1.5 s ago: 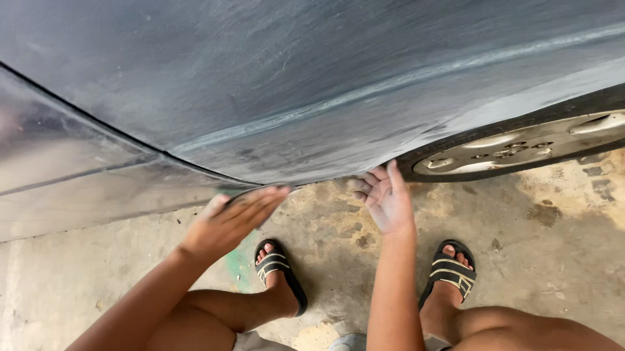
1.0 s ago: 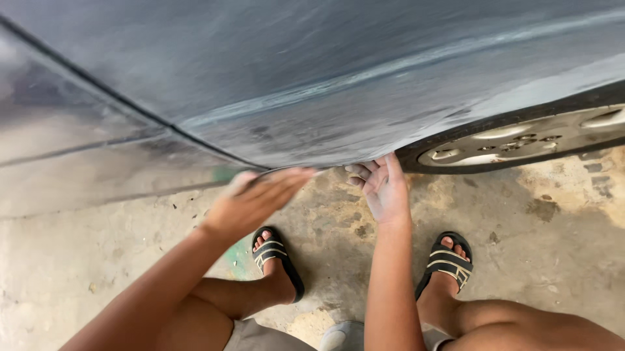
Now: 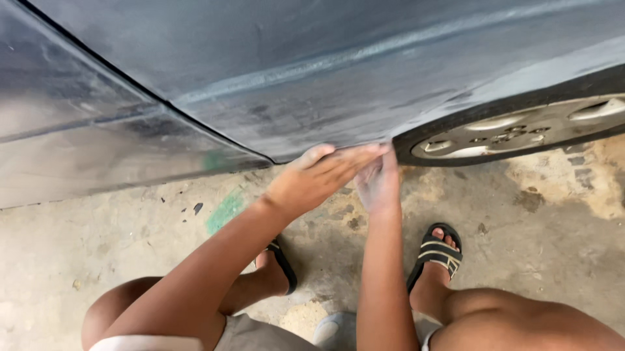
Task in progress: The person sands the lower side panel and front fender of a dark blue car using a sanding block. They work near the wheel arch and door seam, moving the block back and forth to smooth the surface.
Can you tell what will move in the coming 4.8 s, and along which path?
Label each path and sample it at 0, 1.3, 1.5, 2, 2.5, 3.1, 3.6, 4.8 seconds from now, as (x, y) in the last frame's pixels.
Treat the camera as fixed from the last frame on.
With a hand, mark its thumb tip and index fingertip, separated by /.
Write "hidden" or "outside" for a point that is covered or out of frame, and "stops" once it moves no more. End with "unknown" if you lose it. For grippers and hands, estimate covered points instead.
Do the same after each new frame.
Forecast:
gray folded sandpaper pad: (353, 149) (363, 148) (280, 156) (235, 163) (251, 159) (363, 131) (343, 128) (335, 131)
left hand: (343, 169)/(377, 156) (353, 169)/(389, 157) (266, 176)/(306, 162) (258, 176)/(297, 162) (240, 184)/(275, 167) (345, 156)/(394, 143) (331, 154)/(372, 133) (318, 150)/(373, 136)
right hand: (390, 139)/(363, 130) (379, 145)/(355, 135) (381, 131)/(355, 138) (379, 135)/(352, 139) (376, 133)/(351, 140) (364, 134)/(357, 129) (389, 121)/(383, 109) (486, 81)/(453, 59)

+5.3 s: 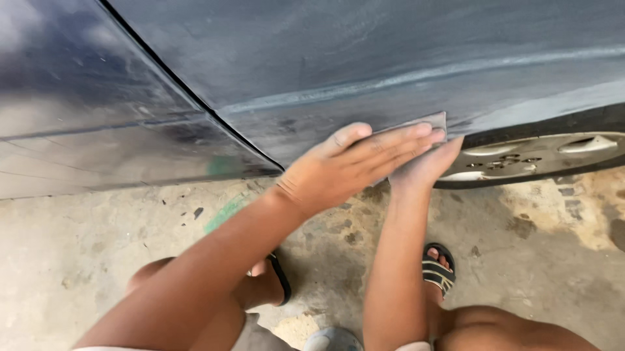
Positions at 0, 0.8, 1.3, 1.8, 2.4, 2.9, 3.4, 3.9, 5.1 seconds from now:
gray folded sandpaper pad: (406, 136) (367, 145) (463, 128) (450, 127) (368, 149) (395, 136) (408, 138) (411, 149) (357, 164)
left hand: (378, 156)/(431, 143) (299, 142)/(390, 160) (435, 140)/(509, 140) (425, 138)/(496, 139) (339, 156)/(402, 154) (341, 148)/(434, 146) (366, 156)/(443, 147) (378, 165)/(438, 156) (335, 181)/(379, 170)
right hand: (464, 116)/(435, 96) (466, 126)/(433, 100) (473, 127)/(436, 95) (477, 133)/(440, 96) (474, 137)/(435, 95) (486, 138)/(442, 88) (472, 137)/(421, 90) (484, 138)/(431, 90) (497, 165)/(432, 132)

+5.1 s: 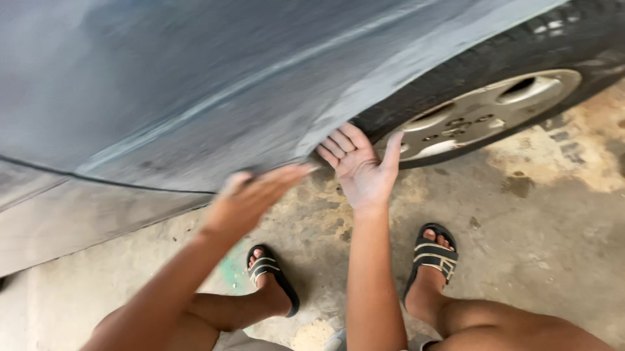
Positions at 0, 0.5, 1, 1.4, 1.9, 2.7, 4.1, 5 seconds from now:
gray folded sandpaper pad: (280, 170) (299, 165) (288, 168) (301, 160) (289, 168) (224, 236) (215, 226) (176, 187)
left hand: (266, 189)/(299, 171) (294, 188)/(319, 168) (267, 191)/(309, 172) (284, 182)/(324, 162) (273, 191)/(311, 170) (214, 245)/(230, 226) (213, 221)/(212, 207) (56, 261)/(75, 249)
right hand: (406, 139)/(338, 123) (375, 137)/(315, 122) (384, 143)/(333, 130) (381, 144)/(331, 129) (374, 143)/(329, 128) (322, 183)/(296, 191) (194, 228)/(209, 248) (183, 197)/(163, 187)

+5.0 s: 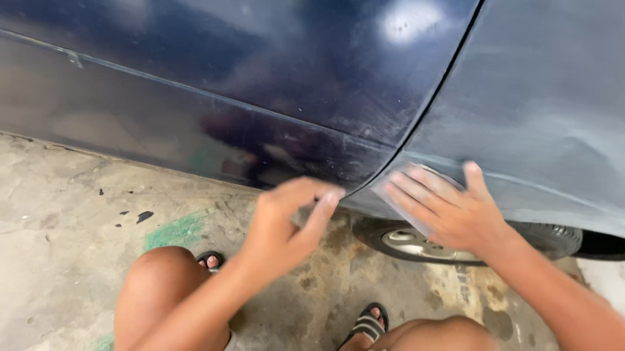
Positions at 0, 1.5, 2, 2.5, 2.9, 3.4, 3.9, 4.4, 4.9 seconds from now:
gray folded sandpaper pad: (418, 197) (381, 179) (407, 195) (355, 193) (386, 207) (369, 209) (379, 215) (386, 218) (365, 213)
left hand: (332, 198)/(343, 196) (313, 152)/(321, 163) (310, 147)/(320, 163) (314, 166)/(309, 176) (315, 157)/(298, 184) (331, 154)/(286, 187) (330, 157)/(280, 187) (330, 160)/(283, 188) (331, 154)/(283, 191)
right hand: (411, 206)/(389, 186) (383, 193)/(348, 177) (427, 210)/(378, 198) (423, 209)/(380, 194) (393, 221)/(349, 206) (374, 220)/(341, 206) (384, 224)/(349, 212) (395, 221)/(356, 215) (360, 219)/(331, 213)

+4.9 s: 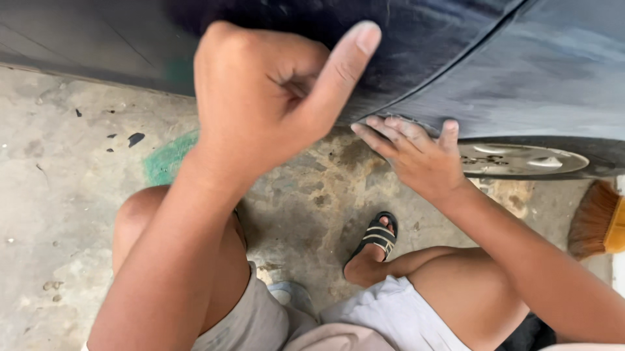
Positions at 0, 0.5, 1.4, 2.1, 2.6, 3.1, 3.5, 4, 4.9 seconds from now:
gray folded sandpaper pad: (398, 129) (445, 138) (411, 134) (429, 142) (409, 139) (439, 144) (438, 142) (459, 146) (450, 147)
left hand: (370, 33)/(280, 113) (401, 60)/(310, 114) (423, 94)/(340, 120) (433, 89)/(356, 118) (425, 94)/(347, 123) (429, 91)/(344, 117) (424, 89)/(345, 118) (431, 89)/(347, 117) (433, 81)/(340, 115)
right hand: (390, 137)/(354, 130) (415, 143)/(398, 134) (391, 140)/(365, 128) (411, 155)/(389, 146) (386, 144)/(371, 126) (432, 143)/(395, 135) (410, 148)/(395, 136) (432, 145)/(416, 137) (452, 142)/(408, 136)

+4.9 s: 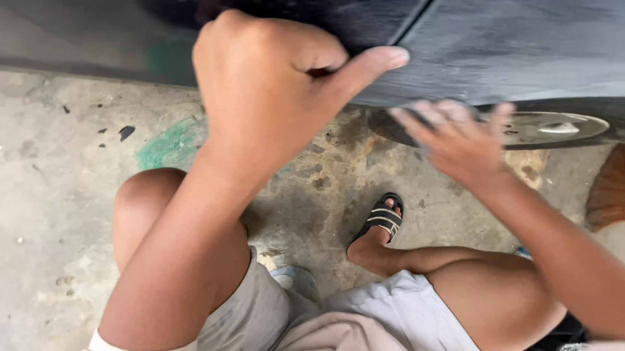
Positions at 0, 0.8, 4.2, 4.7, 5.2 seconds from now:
gray folded sandpaper pad: (439, 121) (451, 120) (390, 101) (379, 104) (441, 110)
right hand: (442, 115)/(392, 112) (431, 123)/(407, 116) (383, 97)/(358, 98) (398, 101)/(350, 108) (423, 112)/(388, 111)

